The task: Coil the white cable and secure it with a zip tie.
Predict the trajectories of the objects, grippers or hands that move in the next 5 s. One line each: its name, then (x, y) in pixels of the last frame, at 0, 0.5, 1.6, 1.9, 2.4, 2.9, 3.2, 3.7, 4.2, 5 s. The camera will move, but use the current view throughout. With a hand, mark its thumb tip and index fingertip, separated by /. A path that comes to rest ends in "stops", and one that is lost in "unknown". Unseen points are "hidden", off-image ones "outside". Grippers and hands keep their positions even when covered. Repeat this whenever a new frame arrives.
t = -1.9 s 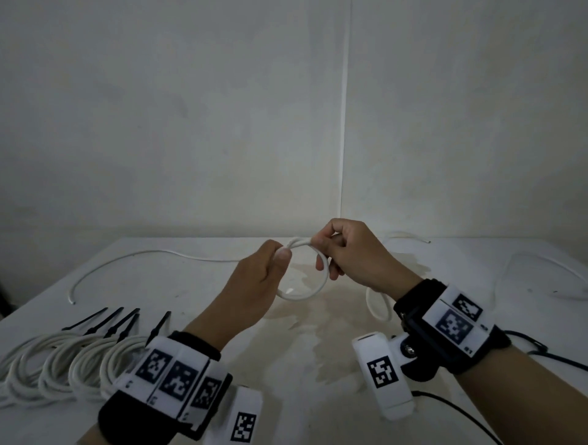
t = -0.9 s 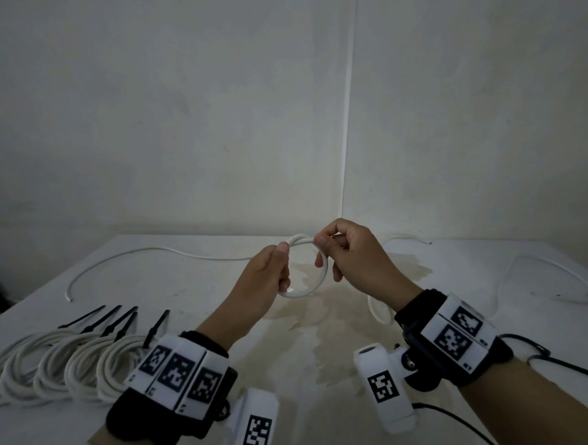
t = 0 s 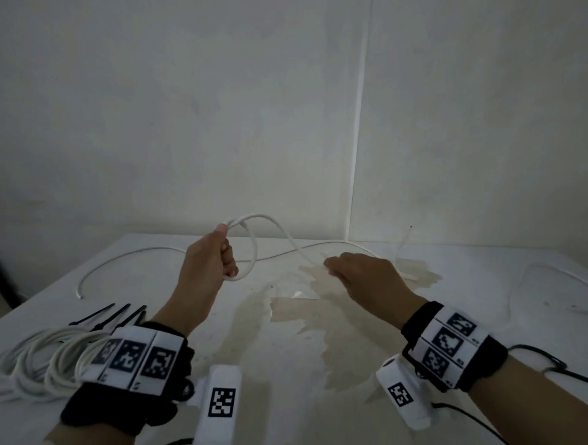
white cable: (253, 240) (270, 261) (298, 265) (298, 258) (322, 255) (321, 254) (255, 228) (252, 239) (309, 254) (319, 291)
left hand: (222, 223)/(219, 246) (262, 233)/(264, 263) (281, 233)/(277, 261) (274, 224)/(273, 251) (294, 228)/(312, 249) (294, 218)/(292, 241) (221, 200)/(222, 224) (227, 211)/(241, 239) (293, 244)/(310, 267) (302, 254)/(309, 284)
right hand: (333, 274)/(328, 269) (288, 288)/(279, 288) (320, 239)/(307, 224) (312, 235)/(305, 242) (333, 223)/(336, 242) (342, 233)/(326, 217) (343, 256)/(328, 237) (289, 290)/(290, 294) (293, 280)/(296, 282) (329, 233)/(329, 240)

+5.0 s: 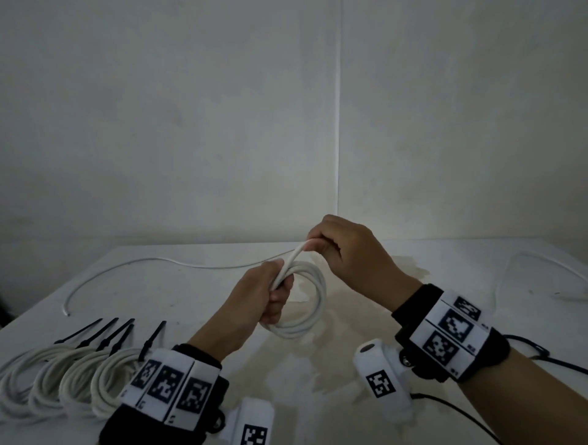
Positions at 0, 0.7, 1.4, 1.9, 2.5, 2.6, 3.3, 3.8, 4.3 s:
white cable: (298, 295) (292, 265) (308, 279) (309, 287) (320, 296) (323, 294) (309, 282) stops
left hand: (280, 259)/(287, 288) (263, 224)/(261, 261) (292, 229)/(301, 271) (294, 228)/(288, 272) (294, 251)/(313, 288) (297, 249)/(310, 283) (277, 235)/(281, 270) stops
right hand: (303, 237)/(307, 243) (298, 236)/(293, 245) (300, 242)/(312, 247) (301, 245)/(310, 250) (306, 256)/(301, 253) (310, 248)/(303, 250) (321, 239)/(315, 244) (314, 260)/(307, 257) (306, 270)/(293, 264)

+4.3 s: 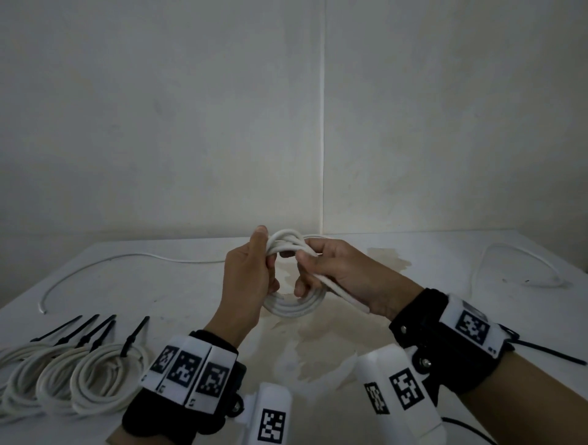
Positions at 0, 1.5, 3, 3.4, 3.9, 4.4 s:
white cable: (294, 273) (299, 282) (328, 289) (353, 297) (392, 295) (412, 305)
left hand: (260, 225)/(268, 263) (270, 243)/(276, 276) (310, 243)/(312, 277) (336, 250)/(349, 285) (369, 244)/(381, 278) (392, 257)/(402, 290)
right hand: (289, 260)/(277, 254) (308, 243)/(296, 237) (338, 252)/(315, 253) (355, 257)/(335, 258) (398, 251)/(376, 242) (469, 291)/(451, 283)

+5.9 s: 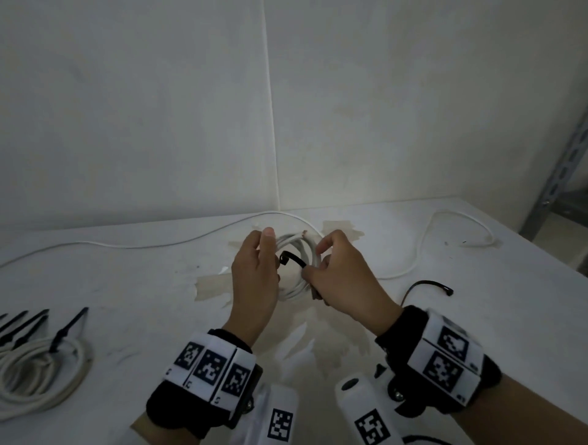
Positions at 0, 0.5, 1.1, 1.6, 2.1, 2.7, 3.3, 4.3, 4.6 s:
white cable: (296, 266) (282, 262) (269, 264) (275, 270) (277, 271) (276, 275) (273, 273) (281, 288) (282, 289)
black zip tie: (300, 262) (285, 254) (267, 259) (266, 241) (266, 245) (272, 252) (259, 227) (274, 211) (280, 205)
left hand: (266, 227)/(274, 255) (265, 233)/(268, 250) (240, 226)/(266, 231) (247, 226)/(273, 238) (251, 226)/(275, 238) (260, 228)/(274, 245) (260, 228)/(275, 240) (274, 243)/(281, 251) (279, 240)/(284, 251)
right hand: (301, 264)/(314, 248) (289, 250)/(304, 241) (281, 269)/(271, 270) (269, 249)/(270, 257) (267, 252)/(272, 266) (268, 240)/(275, 259) (263, 238)/(273, 249) (266, 216)/(274, 229) (271, 203)/(280, 216)

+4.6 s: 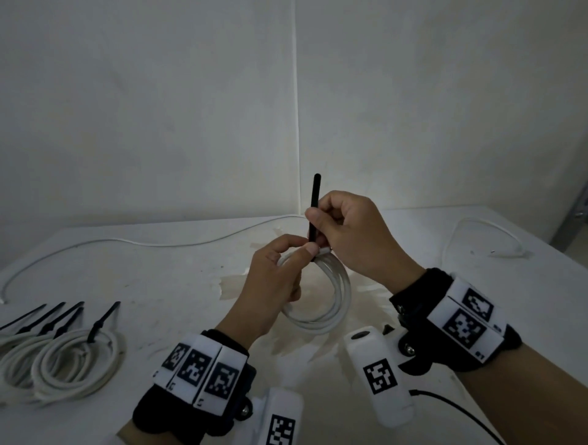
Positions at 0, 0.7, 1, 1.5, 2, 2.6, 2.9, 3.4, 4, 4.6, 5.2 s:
white cable: (315, 292) (285, 276) (269, 276) (241, 275) (199, 312) (117, 356) (137, 363) stops
white cable: (296, 216) (296, 216) (296, 216) (296, 216) (296, 216) (296, 216) (296, 216) (296, 216) (295, 219) (280, 204) (288, 195)
black zip tie: (314, 209) (257, 212) (238, 215) (215, 215) (185, 255) (119, 305) (116, 305) hidden hidden hidden hidden
left hand: (310, 243)/(315, 254) (261, 234)/(274, 245) (248, 239)/(261, 239) (205, 261)/(223, 268) (161, 294)/(173, 304) (90, 328)/(90, 343) (112, 281)/(109, 271) (190, 235)/(191, 231) (198, 243)/(200, 233) (208, 205)/(204, 211) (245, 206)/(240, 215)
right hand: (303, 207)/(311, 220) (296, 237)/(284, 259) (278, 237)/(270, 258) (258, 240)/(240, 257) (202, 285)/(215, 270) (225, 270)/(241, 263) (222, 266)/(239, 256) (219, 245)/(223, 235) (228, 242)/(223, 241) (281, 195)/(277, 198) (294, 188)/(297, 193)

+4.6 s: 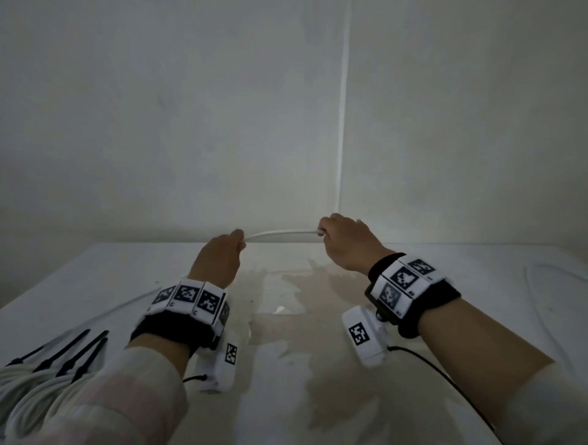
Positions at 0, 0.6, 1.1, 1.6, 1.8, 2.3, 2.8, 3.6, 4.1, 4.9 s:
white cable: (317, 232) (330, 226) (341, 252) (353, 198) (373, 197) (321, 235) (288, 253) (313, 289) (316, 285) (316, 282)
left hand: (243, 237)/(239, 242) (286, 244)/(280, 253) (259, 240)/(255, 245) (228, 236)/(227, 242) (214, 234)/(217, 248) (234, 225)/(244, 232) (276, 256)/(293, 254) (307, 265)/(317, 293) (309, 267)/(303, 287) (282, 252)/(295, 274)
right hand: (324, 230)/(318, 232) (345, 228)/(347, 233) (337, 272)/(339, 224) (373, 205)/(370, 212) (402, 205)/(393, 200) (376, 281)/(364, 267) (310, 302)/(303, 293) (308, 267)/(313, 287) (334, 252)/(332, 270) (338, 257)/(334, 275)

